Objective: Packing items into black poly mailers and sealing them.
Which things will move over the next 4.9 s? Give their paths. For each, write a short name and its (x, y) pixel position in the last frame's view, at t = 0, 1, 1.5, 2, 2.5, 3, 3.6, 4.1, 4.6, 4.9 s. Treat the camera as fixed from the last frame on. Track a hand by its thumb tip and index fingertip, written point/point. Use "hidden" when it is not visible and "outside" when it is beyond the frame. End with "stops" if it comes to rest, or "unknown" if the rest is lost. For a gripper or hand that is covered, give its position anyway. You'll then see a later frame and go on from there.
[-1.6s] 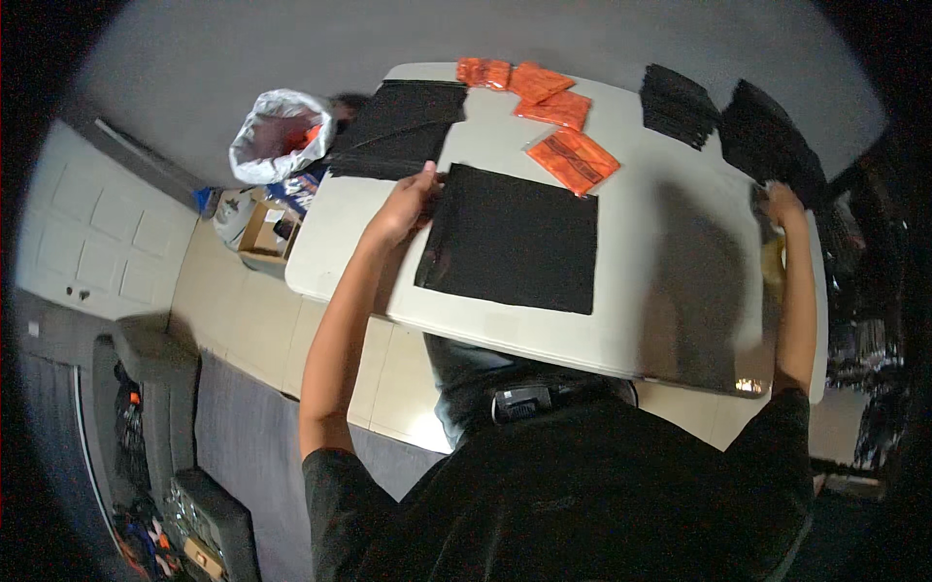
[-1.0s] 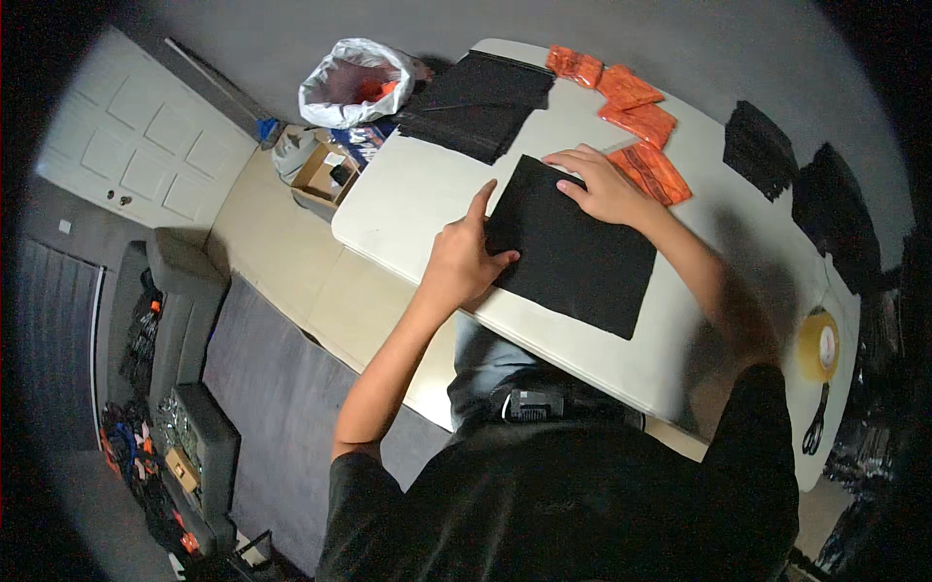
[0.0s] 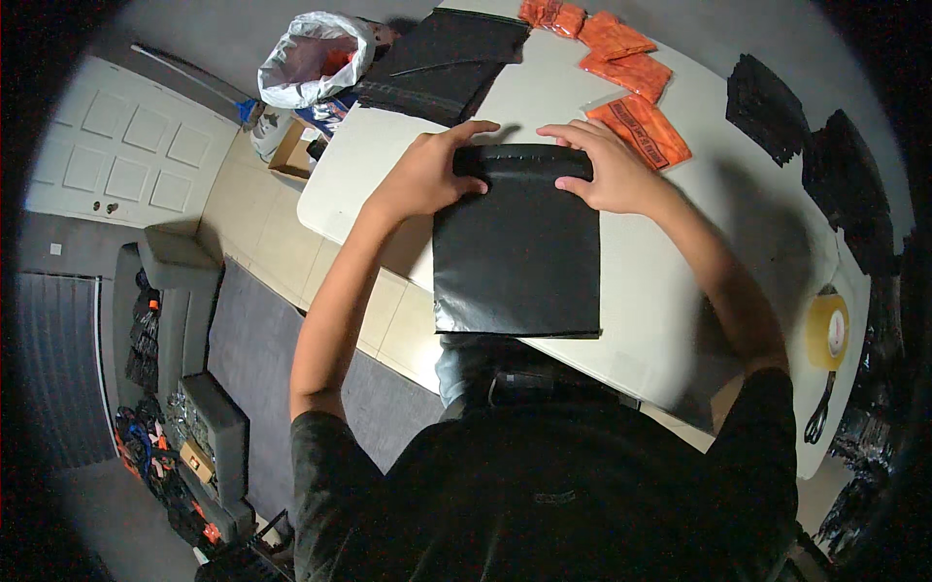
left hand: (478, 189)/(500, 128) (486, 187)/(501, 132) (479, 191)/(498, 129) (483, 188)/(501, 122) (483, 187)/(505, 130) (482, 185)/(502, 128) (483, 187)/(508, 135) (468, 201)/(494, 169) (468, 200)/(485, 154) (470, 201)/(480, 149)
right hand: (563, 185)/(540, 134) (539, 181)/(510, 148) (542, 184)/(510, 154) (577, 183)/(542, 140) (574, 191)/(537, 152) (582, 191)/(552, 152) (583, 189)/(548, 161) (596, 204)/(551, 179) (565, 193)/(531, 164) (542, 188)/(511, 155)

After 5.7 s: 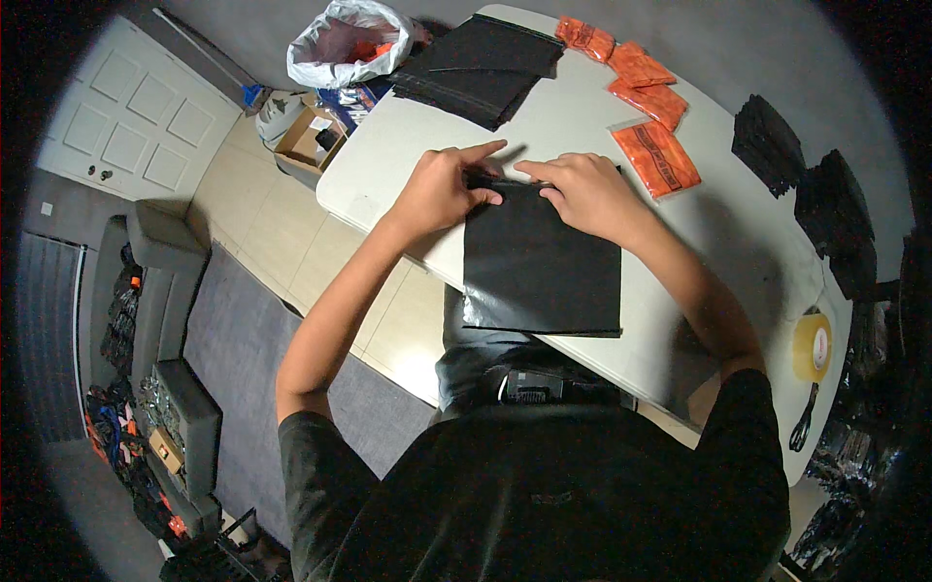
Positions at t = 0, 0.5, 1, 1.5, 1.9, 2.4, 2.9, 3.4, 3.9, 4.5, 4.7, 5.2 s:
black poly mailer: (542, 259) (536, 265) (534, 265) (534, 261) (537, 260) (563, 258) (568, 258) (566, 269) (564, 267) stops
left hand: (498, 204)/(504, 145) (484, 204)/(502, 176) (477, 201)/(497, 182) (450, 209)/(468, 180) (441, 213)/(458, 183) (597, 250)/(598, 192) (550, 253)/(509, 175) (547, 252)/(534, 194) (571, 372)/(584, 347) (590, 346)/(596, 338) (586, 352)/(586, 335) (470, 305)/(478, 320)
right hand: (545, 192)/(520, 166) (542, 222)/(537, 187) (542, 239)/(551, 193) (585, 233)/(609, 195) (535, 260)/(550, 197) (572, 258)/(585, 199) (611, 296)/(653, 230) (637, 147)/(632, 129) (618, 155)/(614, 121) (581, 189)/(572, 166) (536, 266)/(526, 247) (537, 274)/(525, 256)

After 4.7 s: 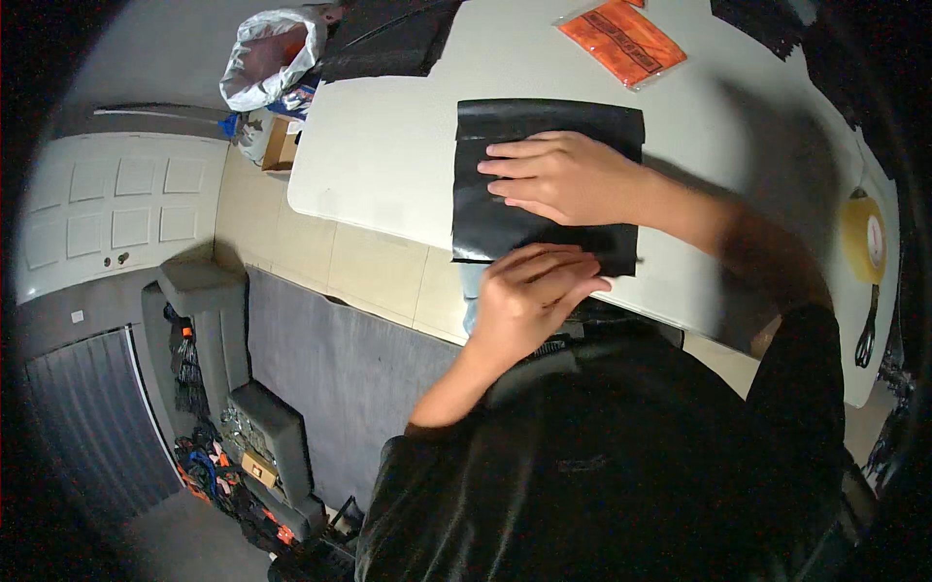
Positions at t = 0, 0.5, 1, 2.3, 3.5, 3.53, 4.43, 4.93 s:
black poly mailer: (546, 186) (547, 186) (548, 184) (543, 184) (355, 54) (367, 61) (550, 153) (542, 143)
left hand: (594, 282)/(587, 264) (461, 259)/(479, 271) (453, 251)/(469, 259) (498, 235)/(521, 227) (469, 173)/(485, 168) (488, 178)/(501, 174) (511, 141)/(450, 91) (541, 137)/(517, 104)
right hand: (516, 198)/(499, 182) (522, 207)/(503, 191) (518, 212)/(503, 194) (537, 226)/(527, 222) outside outside (506, 49)/(483, 33) (593, 36)/(630, 1)

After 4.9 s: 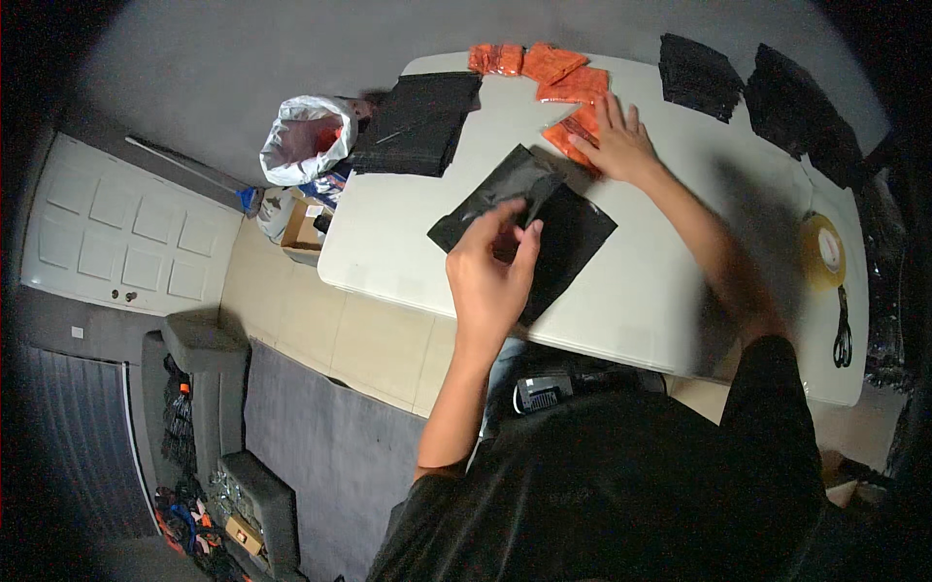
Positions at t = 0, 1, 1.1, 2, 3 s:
orange packet in clear plastic: (582, 138) (621, 150) (616, 170) hidden hidden
left hand: (529, 225)/(512, 201) (530, 202)/(515, 206) (536, 200)/(522, 203) (472, 210)/(468, 203) (478, 234)/(454, 212)
right hand: (571, 137)/(601, 101) (634, 135)/(634, 118) (631, 145)/(626, 131) (494, 238)/(485, 221) (579, 173)/(570, 141)

